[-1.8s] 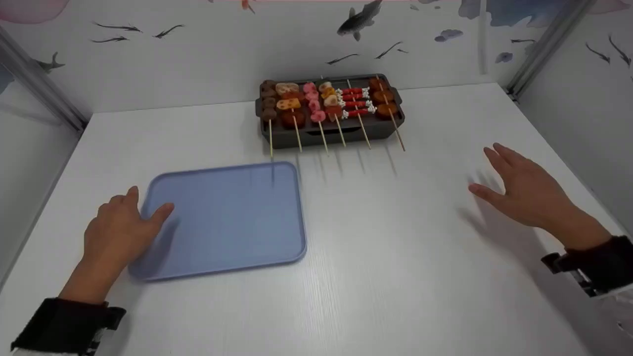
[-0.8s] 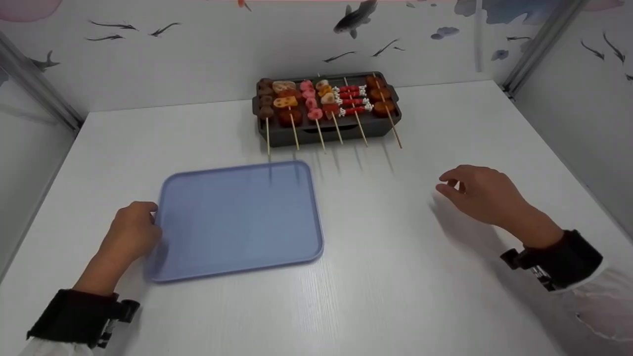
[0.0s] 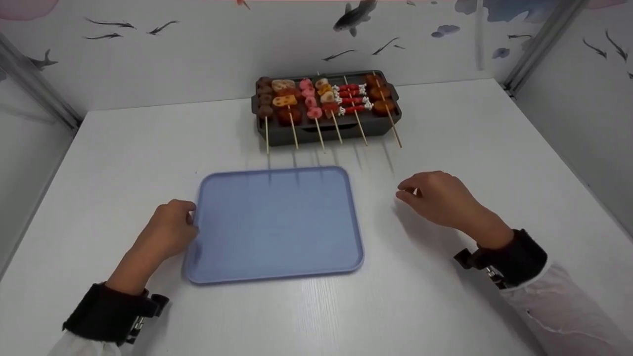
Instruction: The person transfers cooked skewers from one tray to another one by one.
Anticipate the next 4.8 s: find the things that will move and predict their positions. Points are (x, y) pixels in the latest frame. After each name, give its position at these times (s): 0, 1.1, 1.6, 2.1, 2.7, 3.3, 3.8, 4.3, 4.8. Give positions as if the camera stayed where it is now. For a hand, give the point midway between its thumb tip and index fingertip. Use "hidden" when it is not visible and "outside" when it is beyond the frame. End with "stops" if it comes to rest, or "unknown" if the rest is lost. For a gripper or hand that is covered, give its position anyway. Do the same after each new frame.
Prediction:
blue plastic tray: (274, 223) (319, 221) (331, 216) (338, 212) (343, 209) stops
skewer of three brown discs: (381, 97) (381, 97) (381, 97) (381, 97) (381, 97) (381, 97) (380, 97) (396, 95) (402, 123)
left hand: (201, 224) (247, 220) (258, 223) (265, 222) (270, 221) (272, 220) (272, 220) (273, 217) (270, 211)
right hand: (403, 197) (399, 212) (409, 204) (414, 199) (416, 179) (397, 130) (391, 128) (404, 135) (414, 176)

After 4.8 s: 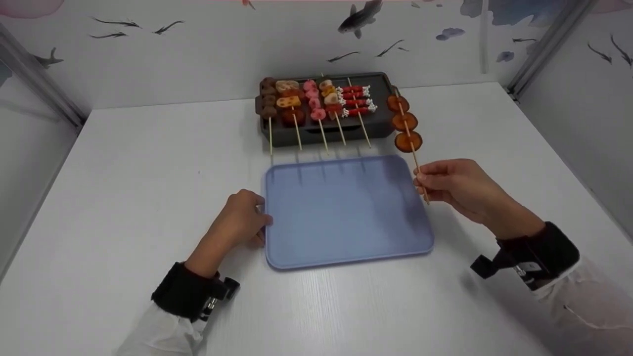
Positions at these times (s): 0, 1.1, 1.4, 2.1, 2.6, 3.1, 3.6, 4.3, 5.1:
skewer of three brown discs: (405, 126) (408, 197) (409, 196) (402, 197) stops
red and white sausage skewer: (355, 102) (355, 102) (355, 102) (355, 102) (355, 102) (355, 102) (356, 101) (376, 79) (384, 128)
right hand: (417, 178) (422, 248) (426, 251) (421, 218) (388, 160) (377, 123) (367, 130) (384, 125) (397, 186)

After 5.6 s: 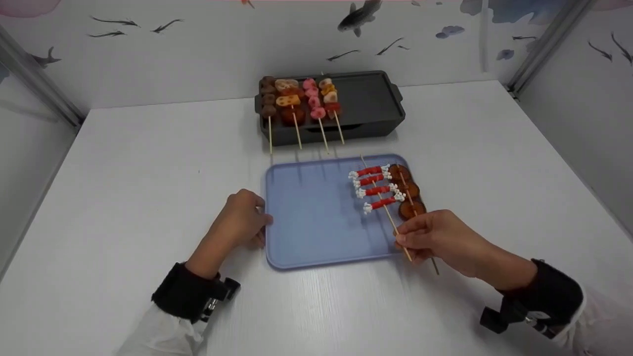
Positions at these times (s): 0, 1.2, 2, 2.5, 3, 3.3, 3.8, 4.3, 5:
mixed vegetable skewer with green tip: (331, 99) (331, 99) (331, 99) (331, 99) (331, 99) (332, 98) (333, 93) (346, 100) (359, 175)
right hand: (398, 237) (395, 257) (383, 180) (357, 138) (348, 127) (345, 130) (350, 128) (364, 153) (376, 233)

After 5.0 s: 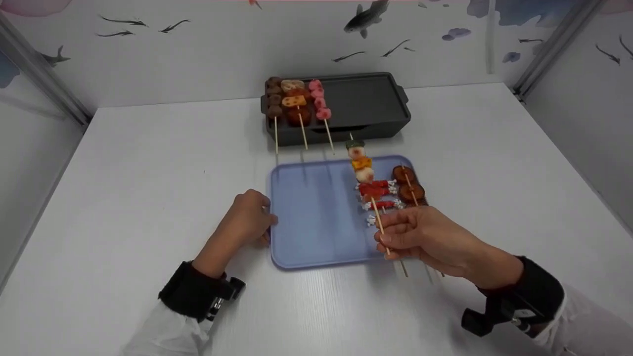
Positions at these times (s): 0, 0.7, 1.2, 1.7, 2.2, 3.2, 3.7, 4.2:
mixed vegetable skewer with green tip: (365, 176) (356, 205) stops
left hand: (279, 214) (280, 219) (279, 215) (279, 215) (280, 218) (280, 215) (288, 189) (332, 142)
right hand: (381, 234) (371, 255) (372, 263) (378, 250) (425, 192) (429, 205) stops

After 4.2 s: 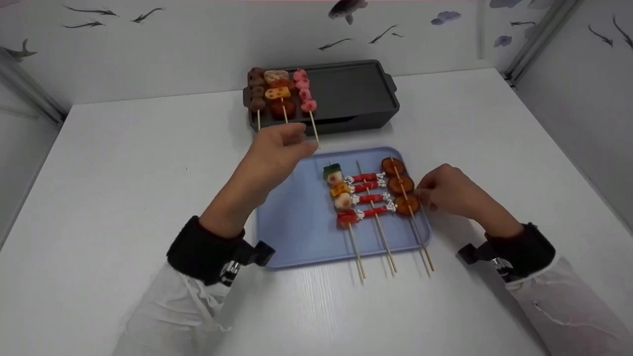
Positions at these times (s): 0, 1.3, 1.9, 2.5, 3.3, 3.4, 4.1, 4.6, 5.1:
pink ball skewer: (306, 95) (312, 90) (321, 87) (332, 129) (320, 195) (321, 198) (325, 207) stops
left hand: (316, 136) (331, 116) (344, 133) (353, 185) (343, 250) (343, 252) (352, 272) (350, 274) (341, 273)

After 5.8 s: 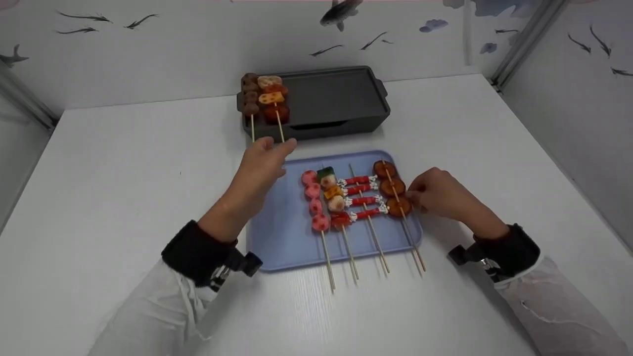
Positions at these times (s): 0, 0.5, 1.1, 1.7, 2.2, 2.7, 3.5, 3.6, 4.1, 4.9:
lotus root and mushroom skewer: (272, 99) (272, 99) (273, 98) (280, 94) (288, 116) (296, 159) (289, 196) (289, 197) stops
left hand: (288, 142) (285, 125) (295, 126) (305, 130) (318, 169) (325, 217) (316, 248) (316, 249) (314, 249) (312, 269)

